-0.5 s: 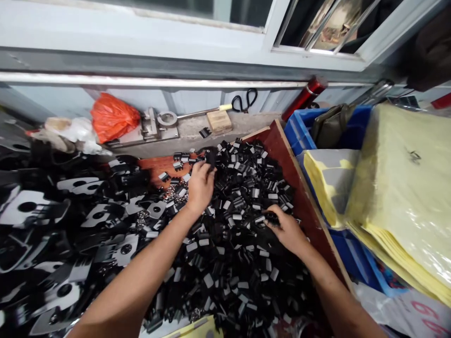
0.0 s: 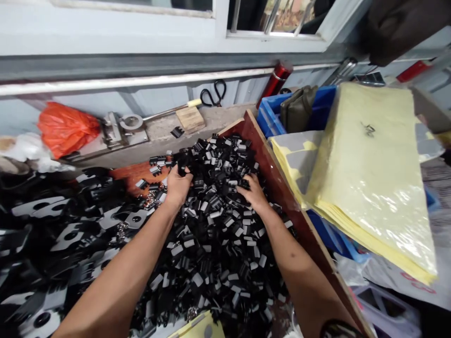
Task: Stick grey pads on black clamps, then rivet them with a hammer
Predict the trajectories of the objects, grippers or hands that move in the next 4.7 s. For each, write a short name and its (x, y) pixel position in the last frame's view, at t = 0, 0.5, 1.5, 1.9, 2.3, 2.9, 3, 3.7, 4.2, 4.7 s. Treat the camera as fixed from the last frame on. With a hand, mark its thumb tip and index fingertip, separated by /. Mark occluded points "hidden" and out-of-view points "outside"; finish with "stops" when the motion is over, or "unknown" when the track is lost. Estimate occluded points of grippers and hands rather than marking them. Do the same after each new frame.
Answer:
black clamp: hidden hidden (181, 281) (177, 301) (191, 278) outside outside outside outside outside
black clamp: hidden hidden (132, 298) (128, 315) outside outside outside outside stops
pile of small black clips: (218, 225) (216, 230) (249, 206) stops
left hand: (192, 177)/(187, 173) (195, 179)/(193, 179) (138, 322)/(139, 307) (134, 334)/(140, 324) outside outside outside outside outside outside
right hand: (237, 188)/(238, 183) (227, 200)/(227, 191) (189, 266)/(179, 266) (173, 286)/(169, 283) (195, 279)/(187, 271) outside outside outside outside outside

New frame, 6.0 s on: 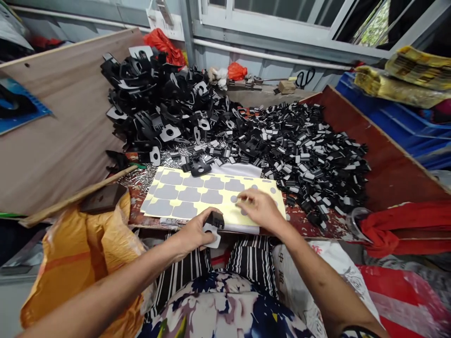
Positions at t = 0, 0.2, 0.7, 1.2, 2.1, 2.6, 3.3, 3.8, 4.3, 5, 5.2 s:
black clamp: (214, 226) (208, 179) hidden hidden hidden hidden hidden hidden hidden hidden hidden
black clamp: (199, 168) (199, 168) (199, 168) (199, 168) (199, 168) (199, 168) (196, 166) (202, 189) (218, 177) (226, 192) (224, 192)
black clamp: hidden (249, 156) (207, 189) (190, 188) (210, 203) (207, 203) (175, 126) hidden hidden hidden hidden
grey pad with hole: (211, 236) (209, 190) hidden hidden hidden hidden hidden hidden hidden hidden hidden
grey pad with hole: (234, 185) (234, 185) (230, 186) (202, 219) (212, 209) (212, 211) (178, 130) hidden hidden hidden hidden
left hand: (218, 237)/(222, 217) (204, 181)/(209, 159) (211, 187)/(207, 171) (195, 190)/(188, 176) (203, 191)/(212, 187) (216, 205)/(204, 192) (163, 137)/(161, 119) (208, 187)/(205, 174) (223, 179)/(217, 166) (221, 178)/(226, 178) (219, 178)/(226, 178)
right hand: (238, 201)/(236, 195) (254, 161)/(249, 155) (230, 201)/(219, 196) (222, 214)/(221, 209) (225, 203)/(228, 201) (220, 212)/(219, 204) (215, 175)/(202, 173) (219, 199)/(208, 197) (245, 198)/(239, 196) (238, 193)/(243, 189) (237, 194)/(242, 189)

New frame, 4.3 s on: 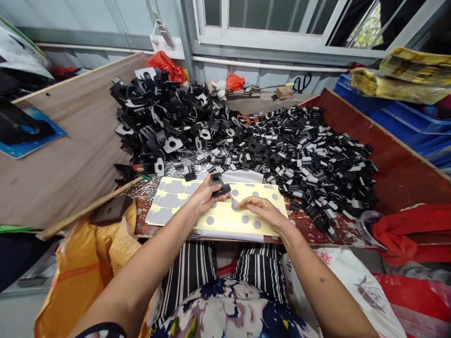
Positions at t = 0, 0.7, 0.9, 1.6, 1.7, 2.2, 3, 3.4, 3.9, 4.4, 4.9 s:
black clamp: (219, 185) (224, 200) (222, 201) (221, 200) (220, 201) (218, 203) hidden hidden hidden hidden hidden
black clamp: hidden hidden hidden hidden hidden hidden (262, 143) (199, 180) (194, 185) (212, 197) (209, 198)
grey pad with hole: (235, 201) (228, 205) (227, 206) (227, 209) (228, 209) (224, 211) hidden hidden hidden hidden hidden
grey pad with hole: hidden hidden hidden hidden hidden hidden (214, 189) (214, 189) (212, 203) (213, 203) (210, 204)
left hand: (224, 186)/(219, 174) (221, 186)/(227, 185) (219, 186)/(226, 186) (233, 203)/(224, 189) (234, 201)/(223, 189) (230, 202)/(223, 193) (178, 106)/(153, 84) (207, 185)/(204, 170) (200, 186)/(194, 174) (204, 185)/(213, 183) (212, 192)/(211, 184)
right hand: (246, 205)/(241, 203) (239, 200)/(244, 196) (238, 201)/(243, 197) (234, 204)/(237, 198) (234, 207)/(235, 198) (232, 205)/(233, 199) (264, 140)/(259, 134) (227, 185)/(219, 178) (225, 200)/(226, 193) (224, 197)/(229, 190) (223, 198)/(223, 194)

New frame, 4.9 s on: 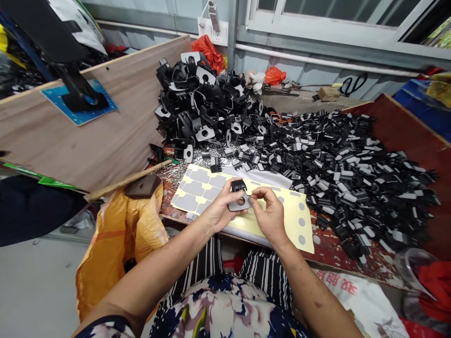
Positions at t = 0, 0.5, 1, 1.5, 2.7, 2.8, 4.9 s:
yellow sheet of grey pads: (241, 207) (241, 203) (251, 202) (252, 202) (250, 211) (244, 212) hidden
left hand: (245, 191)/(242, 181) (246, 197)/(243, 183) (248, 217)/(258, 200) (250, 218)/(257, 200) (206, 196)/(202, 179) (201, 184)/(193, 171) unknown
right hand: (252, 199)/(254, 195) (245, 221)/(248, 205) (282, 190)/(277, 188) (290, 137)/(281, 137) (252, 253)/(251, 226) (235, 247)/(236, 222) (326, 180)/(362, 152)

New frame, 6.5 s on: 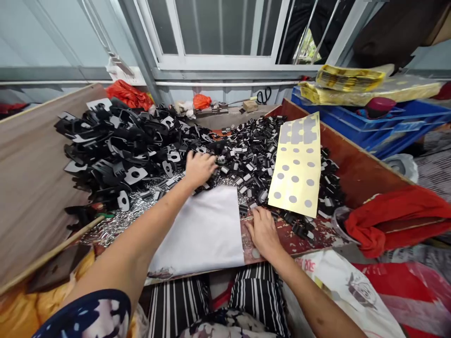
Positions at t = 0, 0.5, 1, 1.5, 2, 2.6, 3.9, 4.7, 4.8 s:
pile of small black clips: (257, 160) (255, 161) (253, 159) (252, 159) (243, 159) (252, 156) stops
handful of silver rivets: hidden hidden hidden (224, 193) (201, 197) (203, 207) (196, 204) stops
left hand: (215, 166)/(215, 163) (220, 208)/(225, 195) (224, 211)/(225, 194) (226, 213)/(227, 202) (209, 202)/(210, 204) (177, 216)/(173, 215) (166, 265)/(170, 256) (149, 257)/(158, 246) (149, 258)/(156, 246)
right hand: (247, 224)/(245, 212) (238, 188)/(247, 171) (226, 181)/(236, 163) (221, 179)/(233, 163) (195, 177)/(199, 173) (213, 208)/(213, 203) (195, 277)/(188, 262) (237, 254)/(234, 242) (236, 257)/(234, 244)

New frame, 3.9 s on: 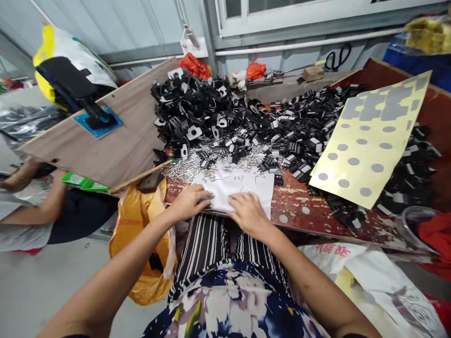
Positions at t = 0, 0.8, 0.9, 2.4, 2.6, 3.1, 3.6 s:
white cloth: (236, 192) (239, 193) (238, 193) (235, 196) (239, 197) (240, 198) (223, 187)
left hand: (209, 200)/(211, 196) (198, 193)/(204, 188) (198, 193)/(203, 187) (203, 217)/(209, 210) (208, 217)/(213, 209) (206, 217)/(213, 209) (191, 197)/(191, 201)
right hand: (228, 214)/(225, 203) (265, 212)/(264, 202) (264, 214)/(264, 204) (265, 217)/(263, 202) (266, 217)/(263, 202) (268, 217)/(263, 204) (249, 163)/(241, 165)

